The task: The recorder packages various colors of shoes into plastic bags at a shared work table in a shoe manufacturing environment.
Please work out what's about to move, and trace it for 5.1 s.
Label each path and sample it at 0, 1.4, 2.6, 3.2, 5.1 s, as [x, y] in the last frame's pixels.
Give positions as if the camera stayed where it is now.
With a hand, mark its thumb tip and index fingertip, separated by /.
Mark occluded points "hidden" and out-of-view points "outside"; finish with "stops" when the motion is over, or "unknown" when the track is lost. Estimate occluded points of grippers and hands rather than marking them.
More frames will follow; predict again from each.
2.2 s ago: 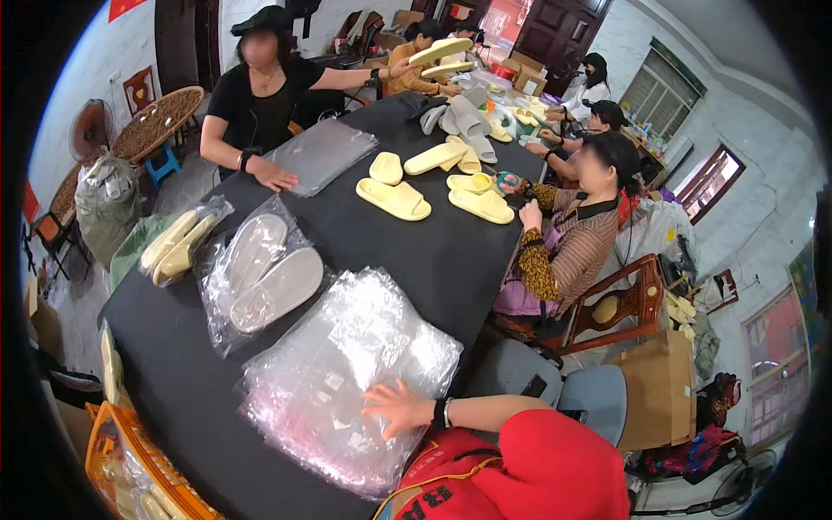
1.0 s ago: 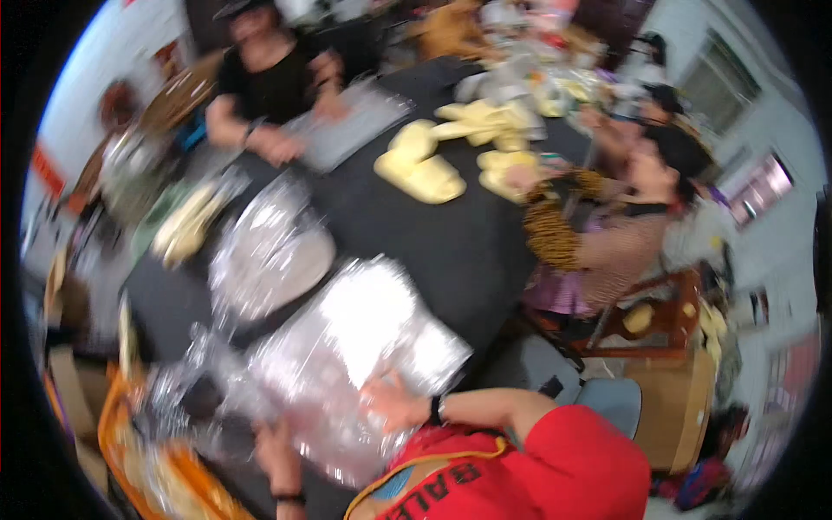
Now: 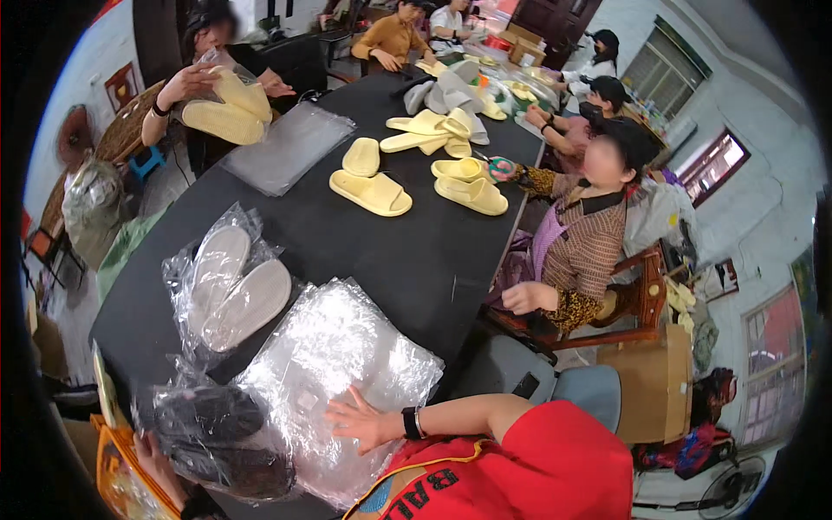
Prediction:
pair of black slippers: [214, 438] [341, 393] [309, 445] [210, 477] [367, 360]
clear plastic slipper bag: [212, 432] [334, 402] [322, 418] [321, 389] hidden
left hand: [148, 432]/[142, 427] [340, 406]/[321, 392] [286, 457]/[287, 450] [263, 428]/[253, 413] [345, 388]/[348, 378]
right hand: [363, 453]/[336, 432] [394, 356]/[393, 341] [340, 382]/[319, 359] [340, 363]/[326, 343] [405, 365]/[385, 340]

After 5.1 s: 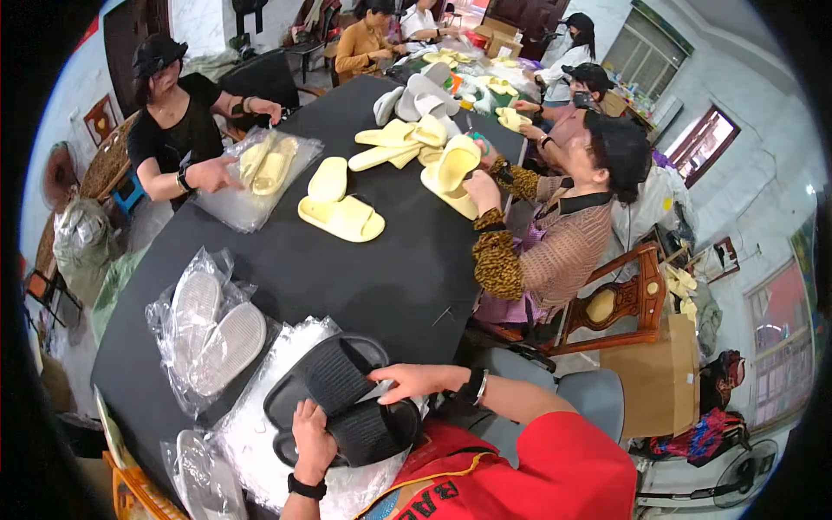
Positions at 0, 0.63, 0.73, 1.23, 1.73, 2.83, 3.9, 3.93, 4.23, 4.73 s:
pair of black slippers: [342, 402] [365, 207] [352, 210] [354, 232] stops
pair of light gray slippers: [208, 477] [208, 477] [208, 477] [208, 477] [208, 477] [221, 478] [280, 446] [282, 448] [288, 430] [290, 423]
clear plastic slipper bag: [205, 474] [205, 474] [205, 474] [205, 474] [205, 474] [224, 483] [274, 455] [276, 456] [285, 437] [292, 431]
left hand: [326, 428]/[327, 419] [322, 444]/[312, 428] [324, 450]/[309, 433] [298, 471]/[274, 458] [275, 499]/[259, 491] [224, 508]/[205, 509] [249, 461]/[238, 419] [252, 460]/[241, 419] [272, 463]/[257, 444] [337, 480]/[329, 464]
right hand: [381, 404]/[361, 378] [386, 262]/[396, 237] [362, 324]/[355, 305] unknown

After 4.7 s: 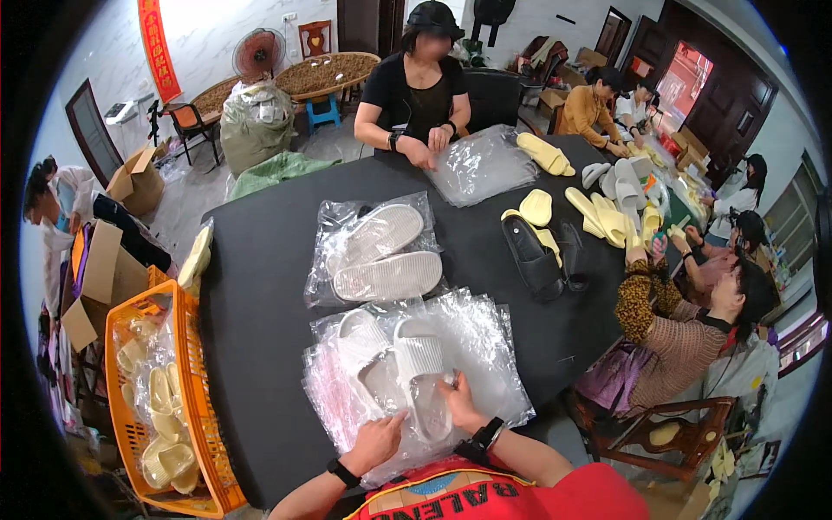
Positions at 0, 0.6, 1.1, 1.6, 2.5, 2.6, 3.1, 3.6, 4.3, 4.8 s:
pair of light gray slippers: [397, 367] [377, 376] [375, 375] [378, 368] [390, 353] [387, 353] [403, 389] [401, 389] [402, 394] [319, 409]
clear plastic slipper bag: [394, 373] [377, 379] [374, 379] [377, 373] [390, 361] [387, 362] [405, 391] [410, 391] [411, 396] [423, 378]
left hand: [398, 433]/[403, 417] [346, 406]/[311, 385] [360, 442]/[359, 424] [377, 389]/[371, 371] [387, 363]/[384, 350] [381, 361]/[382, 345] [388, 408]/[392, 379] [389, 406]/[394, 389] [395, 402]/[396, 395] [306, 420]/[309, 413]
right hand: [437, 384]/[443, 374] [428, 393]/[451, 366] [403, 358]/[409, 336] [415, 339]/[432, 321] [427, 390]/[423, 389] [431, 387]/[428, 384] [470, 379]/[464, 380] [483, 383]/[478, 386] [480, 390]/[478, 390] [483, 383]/[482, 386]

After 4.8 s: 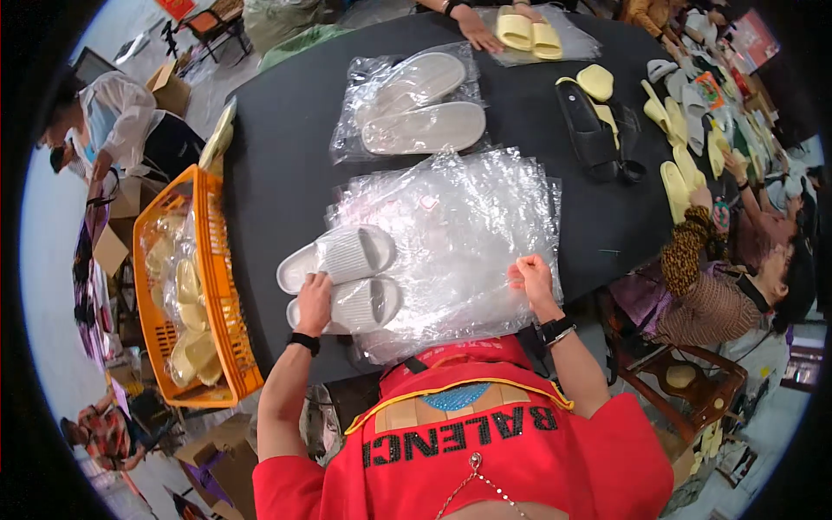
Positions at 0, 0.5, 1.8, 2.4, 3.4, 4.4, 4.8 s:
pair of light gray slippers: [341, 278] [324, 210] [311, 228] [599, 110] [592, 96] stops
stack of clear plastic bags: [445, 253] [445, 253] [445, 253] [445, 253] [444, 262] [433, 265] [429, 274]
left hand: [327, 291]/[330, 283] [301, 241]/[291, 214] [302, 240]/[311, 222] [470, 257]/[482, 238] [361, 266]/[343, 236] [417, 210]/[398, 191] [407, 240]/[389, 231]
right hand: [520, 261]/[518, 265] [527, 276]/[525, 265] [472, 290]/[484, 233] [640, 163]/[661, 163] [518, 257]/[522, 239] [510, 248]/[522, 223] [489, 263]/[521, 246]

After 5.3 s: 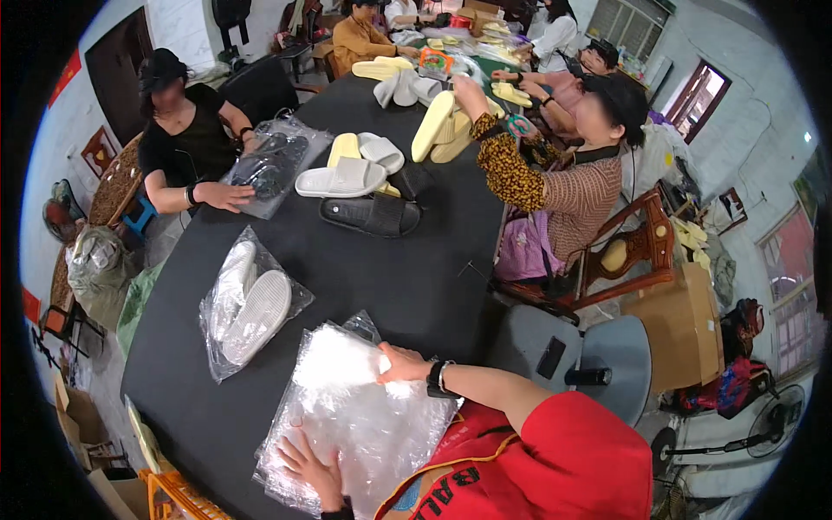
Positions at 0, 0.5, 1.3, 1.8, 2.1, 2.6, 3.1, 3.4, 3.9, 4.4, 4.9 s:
clear plastic slipper bag: hidden hidden hidden hidden outside outside outside outside outside hidden [171, 519]
left hand: [336, 450]/[299, 435] [329, 505]/[317, 511] [331, 489]/[317, 489] [354, 484]/[333, 482] [367, 494]/[329, 501] [345, 480]/[313, 478] unknown
right hand: [381, 381]/[384, 350] [385, 329]/[372, 298] [317, 417]/[294, 399] [376, 311]/[377, 327] [377, 342]/[378, 327] [383, 375]/[373, 332] [405, 455]/[372, 424] [413, 450]/[377, 416] [413, 462]/[381, 428] [415, 466]/[380, 435] [386, 449]/[352, 413]

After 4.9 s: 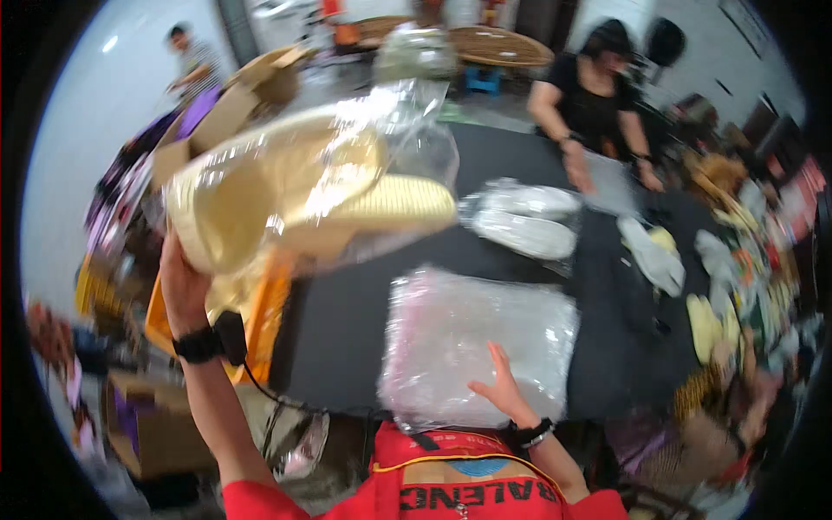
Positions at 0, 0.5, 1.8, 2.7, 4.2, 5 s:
pair of pale yellow slippers: [306, 195] [492, 342] [475, 354] [473, 350] [443, 350] [448, 304]
clear plastic slipper bag: [322, 182] [499, 345] [478, 350] [474, 352] [472, 363] [484, 377]
left hand: [175, 233]/[193, 212] [435, 308]/[450, 311] [390, 333]/[387, 351] [401, 351]/[414, 353] [439, 360]/[439, 355] [427, 319]/[424, 307]
right hand: [476, 384]/[492, 344] [559, 369]/[548, 352] [557, 346]/[574, 338] [535, 355]/[541, 327] [560, 371]/[561, 371] [545, 383]/[543, 379]

